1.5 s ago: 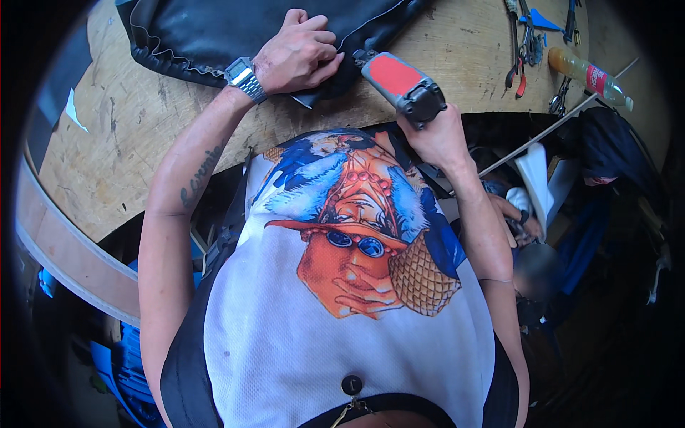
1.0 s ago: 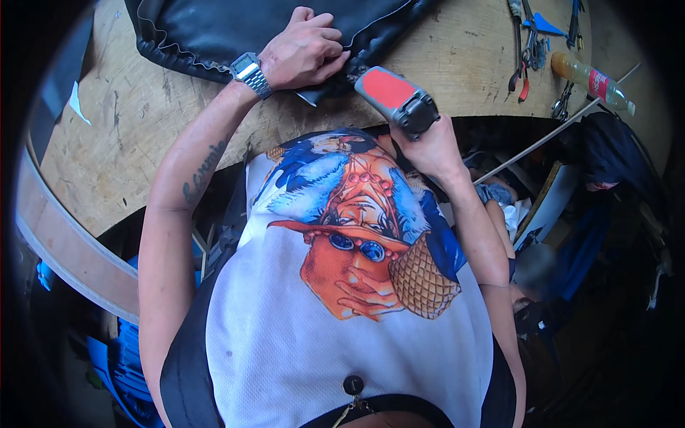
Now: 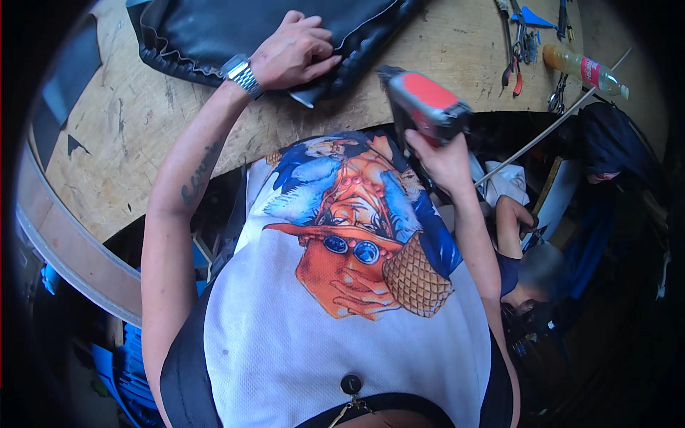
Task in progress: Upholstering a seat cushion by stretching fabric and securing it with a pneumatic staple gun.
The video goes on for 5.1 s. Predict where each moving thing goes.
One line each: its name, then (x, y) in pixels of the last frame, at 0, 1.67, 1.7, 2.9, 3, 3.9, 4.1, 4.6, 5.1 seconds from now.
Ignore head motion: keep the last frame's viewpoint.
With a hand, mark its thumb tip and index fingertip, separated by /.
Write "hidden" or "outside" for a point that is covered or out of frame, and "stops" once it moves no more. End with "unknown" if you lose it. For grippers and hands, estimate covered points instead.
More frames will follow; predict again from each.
black vinyl seat cushion: (257, 24) (237, 24) (237, 24) outside outside outside outside (322, 8) (311, 16)
red and grey pneumatic staple gun: (426, 105) (396, 76) (392, 78) (477, 52) stops
left hand: (336, 59)/(309, 61) (354, 34)/(333, 35) (354, 35)/(334, 36) outside/(157, 7) (185, 16)/(159, 49) (301, 87)/(311, 63) (308, 72)/(310, 53) (326, 121)/(317, 117) (324, 118)/(314, 114)
right hand: (408, 135)/(413, 125) (390, 105)/(390, 92) (388, 108)/(388, 94) (378, 22)/(372, 29) outside (318, 64)/(323, 63) (327, 54)/(332, 53) (360, 124)/(364, 120) outside

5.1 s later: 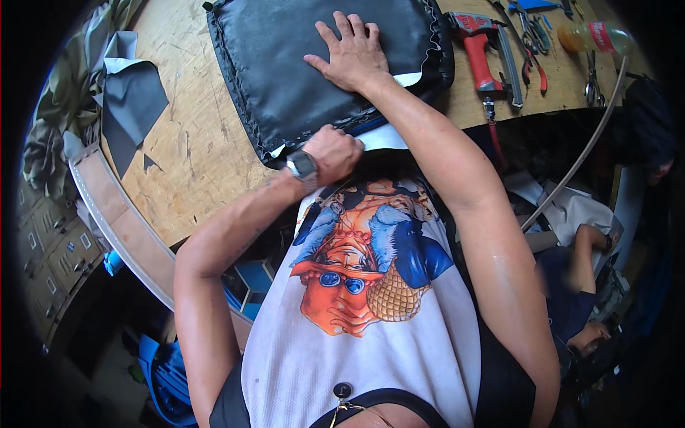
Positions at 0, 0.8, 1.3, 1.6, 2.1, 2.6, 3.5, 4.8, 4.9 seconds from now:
black vinyl seat cushion: (321, 66) (322, 59) (308, 66) (304, 64) (302, 60) (323, 71) outside (322, 29) (316, 49)
red and grey pneumatic staple gun: (484, 53) (478, 56) (486, 149) (375, 178) (367, 161) (511, 74) hidden (509, 77) (509, 77)
left hand: (352, 152)/(345, 149) (336, 126)/(317, 127) (347, 125)/(327, 122) (356, 123)/(340, 119) (350, 118)/(336, 114) (277, 177)/(287, 158) outside/(377, 40) (390, 103)/(366, 104) (383, 127)/(367, 126)
right hand: (309, 55)/(320, 23) (467, 77)/(489, 49) (458, 168)/(458, 167) (357, 199)/(366, 184) (353, 183)/(367, 177) (502, 98)/(523, 76) outside (437, 76)/(388, 63) (447, 94)/(404, 91)

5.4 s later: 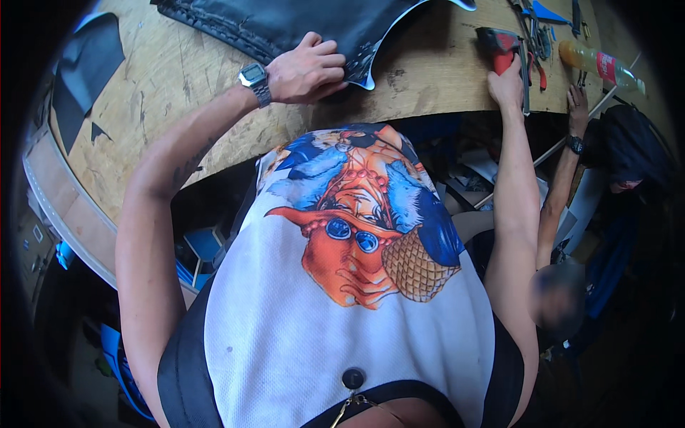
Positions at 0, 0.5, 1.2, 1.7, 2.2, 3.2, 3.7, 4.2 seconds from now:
black vinyl seat cushion: (305, 13) (300, 31) (301, 28) (300, 12) (302, 7) (320, 7) (340, 12) (339, 12)
red and grey pneumatic staple gun: (503, 53) (389, 128) (426, 115) (451, 29) (448, 40) (468, 37) (389, 107) (398, 102)
left hand: (340, 86)/(326, 82) (343, 83)/(325, 79) (342, 67)/(334, 63) (303, 76)/(296, 73) (304, 92)/(284, 79) (322, 74)/(305, 59) (342, 62)/(326, 59) (344, 58)/(331, 54)
right hand: (494, 73)/(519, 56) (382, 150)/(386, 131) (406, 136)/(411, 122) (437, 42)/(450, 16) (328, 53)/(319, 33) (457, 57)/(468, 44) (379, 135)/(385, 123) (388, 128)/(394, 118)

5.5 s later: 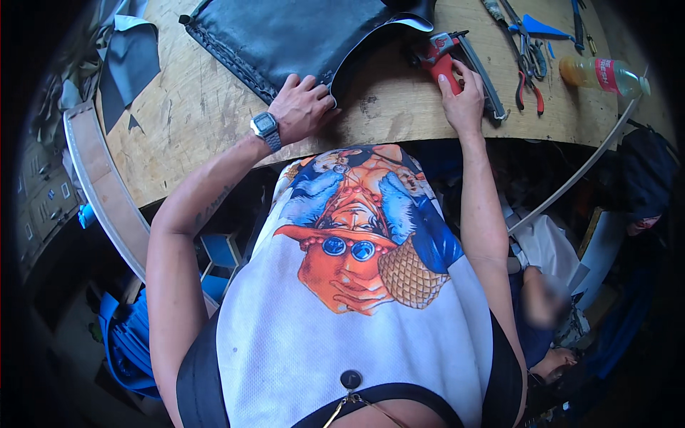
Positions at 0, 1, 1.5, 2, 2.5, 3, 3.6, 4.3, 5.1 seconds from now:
black vinyl seat cushion: (300, 30) outside outside hidden outside (303, 4) (298, 49) (317, 56) (331, 47)
red and grey pneumatic staple gun: (454, 66) (470, 55) (470, 55) (470, 55) (470, 55) (470, 55) (464, 80) (353, 124) (357, 121)

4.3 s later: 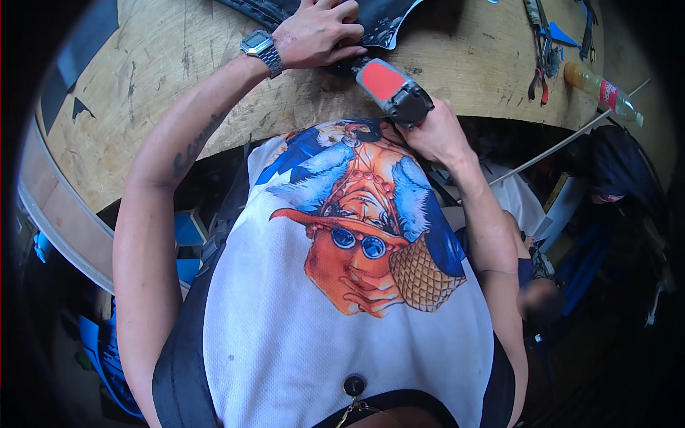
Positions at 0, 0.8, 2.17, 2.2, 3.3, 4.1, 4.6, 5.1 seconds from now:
black vinyl seat cushion: (337, 5) outside outside stops
red and grey pneumatic staple gun: (393, 91) (404, 91) (546, 111) (543, 108) (542, 116) (526, 140) (513, 152) (489, 170)
left hand: (362, 51)/(348, 39) (359, 42)/(348, 29) (483, 84)/(472, 103) (489, 82)/(478, 117) (433, 179)/(415, 173) (422, 131)/(416, 124) (427, 127)/(420, 122) (425, 116)/(419, 112)
right hand: (392, 126)/(394, 99) (400, 123)/(401, 98) (533, 104)/(509, 90) (533, 99)/(507, 80) (527, 108)/(522, 110) (508, 129)/(505, 138) (498, 143)/(495, 147) (473, 162)/(471, 164)

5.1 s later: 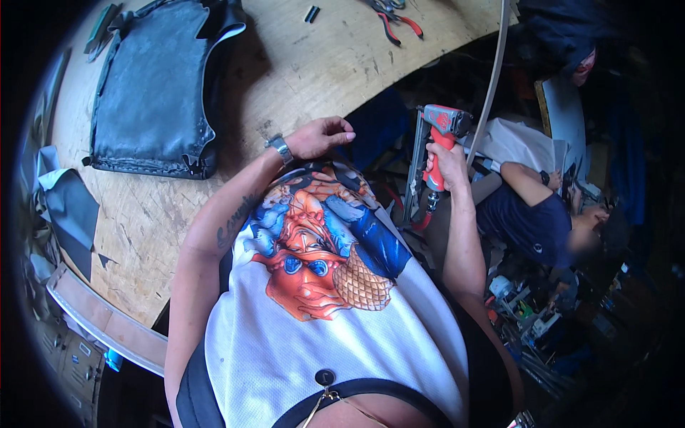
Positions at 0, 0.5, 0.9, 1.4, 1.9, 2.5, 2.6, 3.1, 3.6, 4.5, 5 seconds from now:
red and grey pneumatic staple gun: (437, 143) (476, 147) (468, 80) (404, 31) (375, 38) (318, 42) (321, 59) (288, 60) (276, 54) (332, 60) (356, 57)
green staple box: (102, 29) (102, 29) (102, 29) (102, 29) (102, 29) (102, 29) (102, 29) (106, 16) (101, 23) stops
short strip of staples: (311, 14) (356, 18) (403, 28) (387, 12) hidden hidden hidden hidden hidden hidden hidden
left hand: (352, 137)/(351, 136) (308, 19)/(294, 15) (392, 30)/(396, 30) (375, 15)/(373, 11) (210, 141)/(208, 130) (106, 54)/(106, 53) (111, 44)/(110, 42) (103, 39)/(103, 40) outside (316, 36)/(296, 38) (356, 47)/(327, 42)
right hand: (429, 145)/(429, 149) (473, 157)/(456, 126) (485, 95)/(449, 66) (441, 45)/(395, 17) (411, 15)/(386, 14) (336, 28)/(296, 28) (330, 18)/(292, 17) outside outside (362, 42)/(334, 32) (384, 40)/(355, 35)

